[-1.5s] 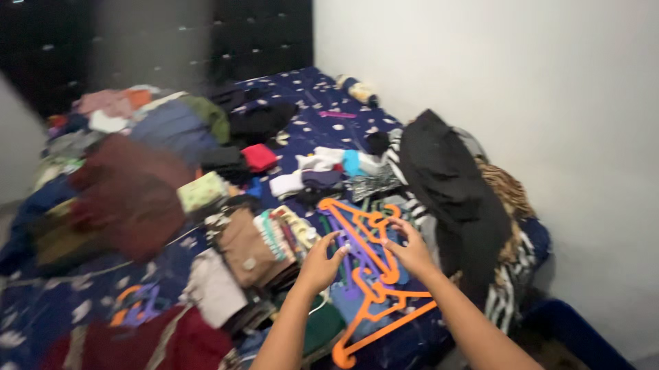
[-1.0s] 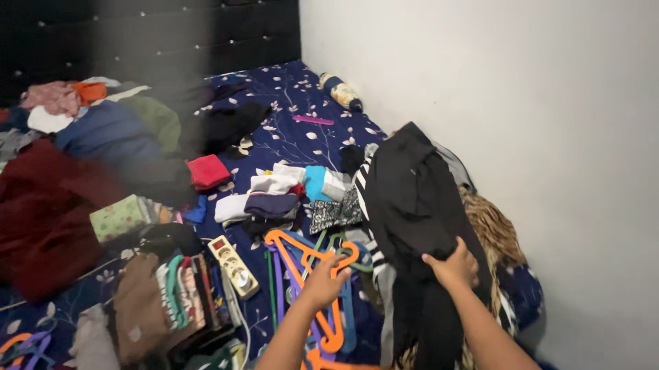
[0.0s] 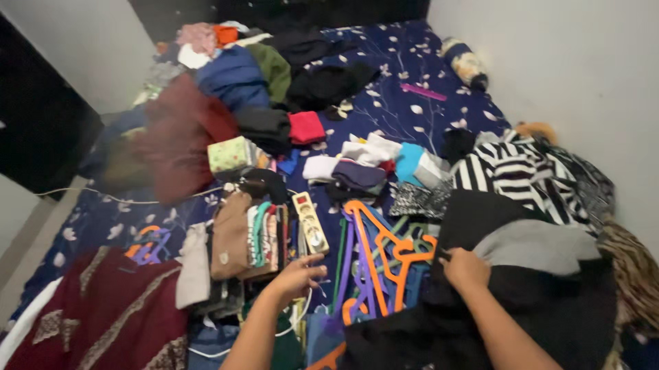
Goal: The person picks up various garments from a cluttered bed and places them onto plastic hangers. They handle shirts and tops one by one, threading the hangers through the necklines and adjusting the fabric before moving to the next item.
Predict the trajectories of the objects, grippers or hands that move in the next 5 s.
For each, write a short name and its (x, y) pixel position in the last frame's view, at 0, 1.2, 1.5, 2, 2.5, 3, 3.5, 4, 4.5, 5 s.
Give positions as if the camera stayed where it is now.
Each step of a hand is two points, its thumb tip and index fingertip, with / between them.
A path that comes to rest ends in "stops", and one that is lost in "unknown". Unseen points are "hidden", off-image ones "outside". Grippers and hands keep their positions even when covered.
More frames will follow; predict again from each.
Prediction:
black jacket with grey lining: (515, 298) (373, 298) (351, 296) (308, 327) (271, 347) (344, 271) (372, 289) (361, 302) outside outside
left hand: (324, 272)/(325, 257) (312, 256)/(320, 220) (319, 244)/(314, 214) (210, 318)/(221, 300) (241, 246)/(231, 215) (284, 282)/(255, 226) (303, 324)/(297, 315) (343, 305)/(323, 279) outside/(185, 327) outside
right hand: (428, 262)/(440, 246) (331, 266)/(325, 237) (343, 243)/(336, 221) (355, 247)/(353, 237) (306, 310)/(297, 232) (417, 184)/(423, 172) (307, 305)/(328, 271) (322, 232)/(349, 195) (327, 303)/(307, 228) unknown

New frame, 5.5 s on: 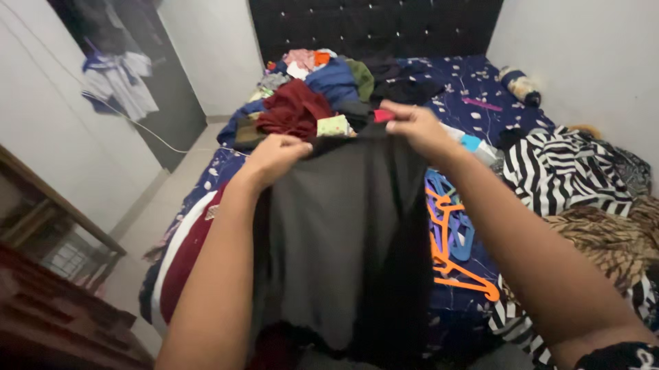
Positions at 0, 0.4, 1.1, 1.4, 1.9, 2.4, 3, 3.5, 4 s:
black jacket with grey lining: (340, 247) (374, 224) (385, 191) (373, 202) (349, 233) (343, 258) (325, 232) (290, 270) (163, 333)
orange plastic hanger: (441, 221) (441, 221) (446, 149) (388, 139) (347, 175) (316, 168) (317, 183) (275, 186) (94, 244)
left hand: (308, 151)/(303, 156) (360, 173)/(348, 173) (357, 176)/(345, 179) (354, 179)/(345, 183) (314, 202)/(315, 202) (290, 255)/(292, 244) (289, 207)/(286, 196) (246, 208)/(227, 198) (32, 283)/(14, 264)
right hand: (389, 127)/(381, 106) (423, 173)/(412, 172) (451, 175)/(449, 182) (410, 170)/(404, 175) (374, 184)/(372, 191) (352, 172)/(351, 180) (332, 192)/(334, 195) (354, 203)/(339, 168) (241, 207)/(235, 200)

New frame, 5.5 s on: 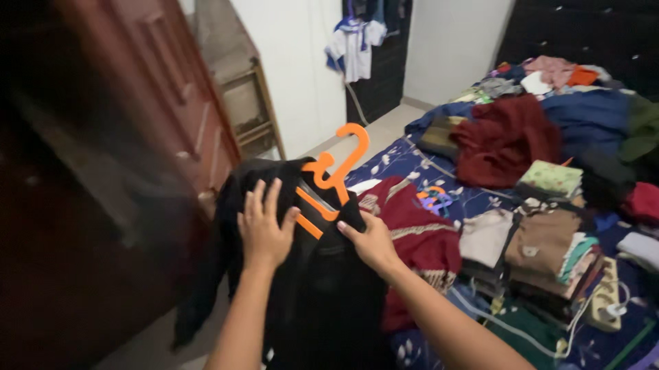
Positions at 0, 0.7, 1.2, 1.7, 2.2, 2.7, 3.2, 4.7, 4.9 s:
black jacket with grey lining: (304, 267) (392, 197) (415, 200) (479, 273) stops
orange plastic hanger: (327, 190) (423, 214) stops
left hand: (297, 209)/(275, 181) (401, 231)/(390, 217) (430, 240)/(421, 222) (634, 354)/(632, 328) outside outside outside (655, 260)/(643, 244) outside/(652, 247)
right hand: (339, 225)/(342, 217) (435, 234)/(452, 218) (443, 243)/(454, 222) outside outside outside outside outside outside

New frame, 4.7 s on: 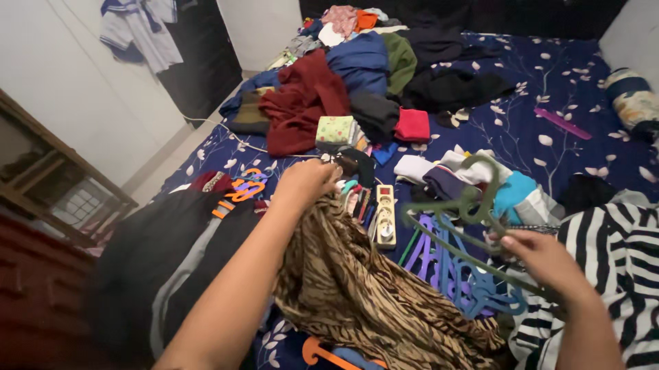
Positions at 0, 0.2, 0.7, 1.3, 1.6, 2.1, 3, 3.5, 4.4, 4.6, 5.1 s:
tiger-print top: (360, 288) (343, 294) (343, 315) (331, 348) (337, 292) (377, 287) outside (441, 362) outside outside outside
olive green plastic hanger: (479, 226) (477, 224) (416, 236) (429, 176) (443, 141) (382, 162) (428, 173) (409, 159) outside outside outside
left hand: (338, 185)/(332, 173) (350, 179)/(339, 174) (401, 135)/(399, 133) (371, 176)/(374, 160) (368, 142)/(370, 129) (311, 157)/(321, 156) (353, 184)/(350, 135) (299, 178)/(298, 173) outside outside outside
right hand: (508, 242)/(499, 239) (528, 250)/(509, 247) (438, 246)/(426, 245) (498, 224)/(527, 227) (386, 262)/(383, 245) (489, 169)/(481, 162) (435, 166)/(435, 160) (411, 130)/(406, 130) outside outside outside

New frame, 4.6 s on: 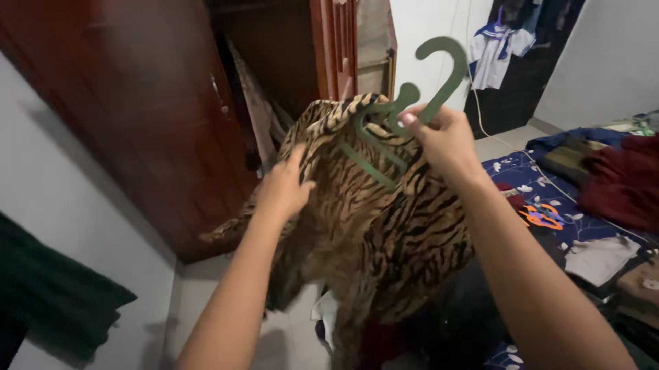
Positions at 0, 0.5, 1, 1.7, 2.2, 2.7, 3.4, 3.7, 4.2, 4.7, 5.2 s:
tiger-print top: (366, 221) (421, 197) (527, 156) (566, 163) outside stops
olive green plastic hanger: (396, 128) (426, 153) (530, 199) (518, 214) stops
left hand: (312, 183)/(302, 147) (390, 197)/(382, 163) (486, 217)/(496, 207) (543, 249)/(548, 239) outside outside outside outside outside outside outside
right hand: (405, 119)/(404, 119) (427, 158)/(426, 157) (542, 202)/(560, 200) (566, 263)/(565, 257) outside outside outside outside outside outside outside

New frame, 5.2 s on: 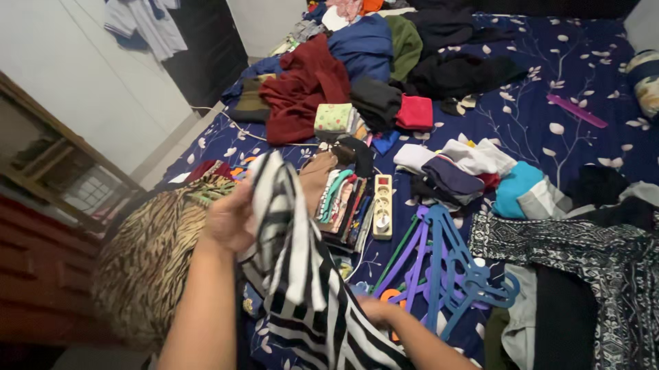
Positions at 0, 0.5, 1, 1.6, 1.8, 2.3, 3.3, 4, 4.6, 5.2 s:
black and white striped shirt: (304, 277) (336, 308) (334, 296) (327, 300) (323, 302) (329, 298) (354, 308) (332, 299) (329, 306) (345, 304)
blue plastic hanger: (458, 272) (460, 281) (451, 238) (342, 248) (343, 238) (321, 238) (332, 259) (293, 246) (288, 248) (320, 235)
left hand: (256, 190)/(276, 178) (317, 247)/(325, 233) (319, 204)/(321, 197) (332, 202)/(332, 190) (330, 217)/(331, 202) (314, 219)/(315, 192) (307, 245)/(313, 232) (287, 220)/(289, 204) (286, 217)/(280, 195) (293, 209)/(285, 202)
right hand: (344, 303)/(338, 303) (476, 293)/(486, 292) (505, 243)/(504, 231) (383, 225)/(378, 219) (403, 215)/(413, 203) (392, 233)/(389, 238) (431, 250)/(429, 245) (424, 256)/(410, 229) (416, 268)/(417, 227) (434, 234)/(428, 224)

